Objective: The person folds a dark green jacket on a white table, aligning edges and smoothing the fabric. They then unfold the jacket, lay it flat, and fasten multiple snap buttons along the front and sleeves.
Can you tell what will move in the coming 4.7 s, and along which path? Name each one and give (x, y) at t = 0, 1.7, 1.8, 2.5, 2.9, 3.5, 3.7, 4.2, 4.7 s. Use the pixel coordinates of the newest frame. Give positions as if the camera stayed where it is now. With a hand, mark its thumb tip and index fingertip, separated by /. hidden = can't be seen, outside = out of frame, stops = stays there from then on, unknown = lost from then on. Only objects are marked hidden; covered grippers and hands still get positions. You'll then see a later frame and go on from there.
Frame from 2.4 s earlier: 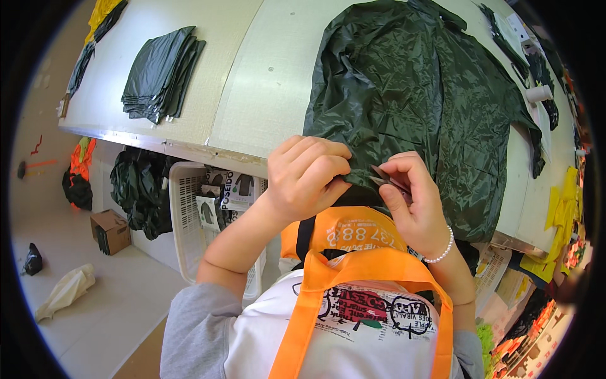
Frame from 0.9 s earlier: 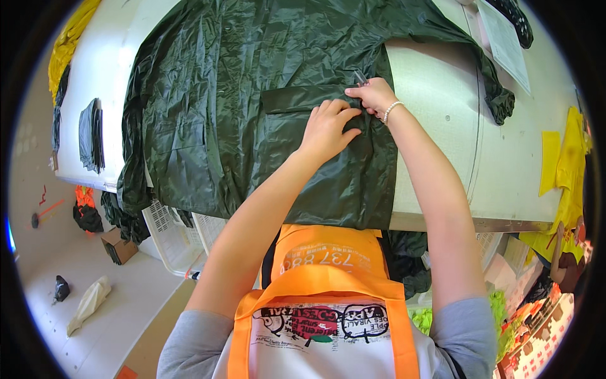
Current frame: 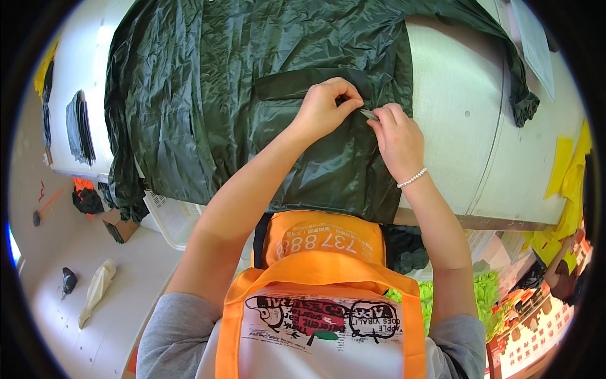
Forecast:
dark green jacket: (260, 81) (244, 85) (244, 85) (290, 80) (263, 109) (256, 129) (257, 130) (260, 125) (261, 134)
small thread snips: (371, 116) (294, 83) (316, 76) (521, 196) (459, 255) (418, 196) (431, 189) (478, 159) (407, 196)
left hand: (356, 103)/(355, 99) (252, 101)/(249, 98) (243, 109)/(240, 106) (394, 184)/(397, 152) (335, 167)/(367, 149) (352, 188)/(361, 160) (377, 206)/(385, 182) (377, 169)/(373, 161) (382, 164)/(382, 154)
right hand: (372, 122)/(379, 116) (290, 82)/(300, 75) (306, 75)/(315, 65) (515, 176)/(526, 174) (432, 239)/(447, 227) (393, 200)/(389, 189) (410, 190)/(406, 184) (461, 154)/(488, 143) (400, 201)/(413, 191)

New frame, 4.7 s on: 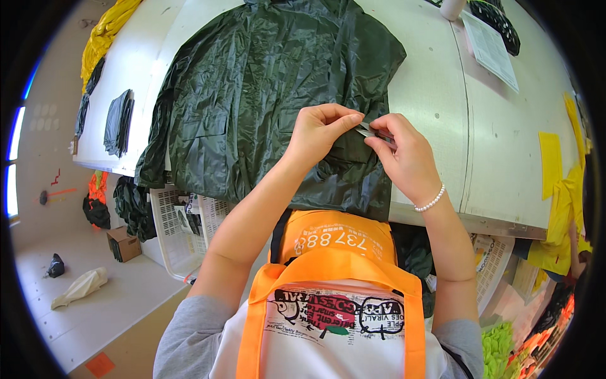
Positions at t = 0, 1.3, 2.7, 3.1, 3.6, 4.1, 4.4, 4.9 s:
dark green jacket: (279, 102) (266, 106) (278, 105) (285, 109) (285, 108) (284, 109) (285, 110) (267, 98)
small thread snips: (376, 135) (430, 116) (435, 207) (445, 210) (413, 183) (415, 187) (413, 186) hidden
left hand: (356, 118)/(357, 117) (335, 156)/(341, 132) (365, 164)/(364, 160) (373, 165)/(374, 165) (377, 178)/(376, 178) (379, 179)/(376, 178) (378, 180)/(374, 179) (304, 191)/(301, 168)
right hand: (372, 139)/(380, 130) (407, 114)/(413, 117) (413, 197)/(425, 193) (425, 202)/(440, 196) (400, 188)/(410, 182) (398, 189)/(411, 183) (397, 189)/(408, 185) (351, 195)/(351, 181)

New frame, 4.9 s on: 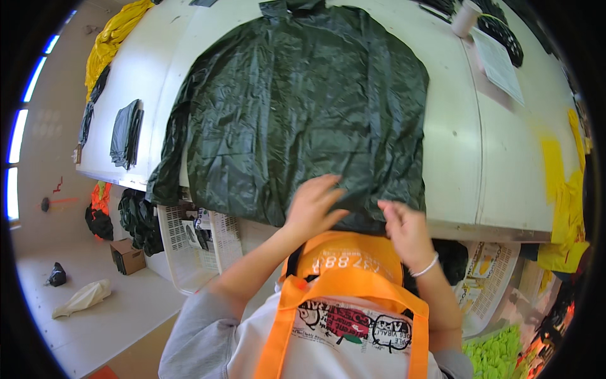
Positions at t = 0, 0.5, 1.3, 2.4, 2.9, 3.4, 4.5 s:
dark green jacket: (298, 118) (288, 103) (286, 132) (286, 132) (289, 104) (290, 109) (285, 105)
small thread snips: hidden hidden hidden (313, 234) (312, 255) (306, 240) (308, 234)
left hand: (338, 213)/(336, 191) (264, 170)/(252, 145) (268, 150)/(263, 134) (280, 248)/(258, 218) (287, 208)/(294, 211) (284, 203)/(295, 196) (277, 203)/(290, 206)
right hand: (387, 216)/(385, 203) (371, 177)/(373, 159) (340, 166)/(336, 149) (292, 239)/(297, 240) (308, 257)/(319, 249) (301, 241)/(309, 237) (302, 230)/(308, 227)

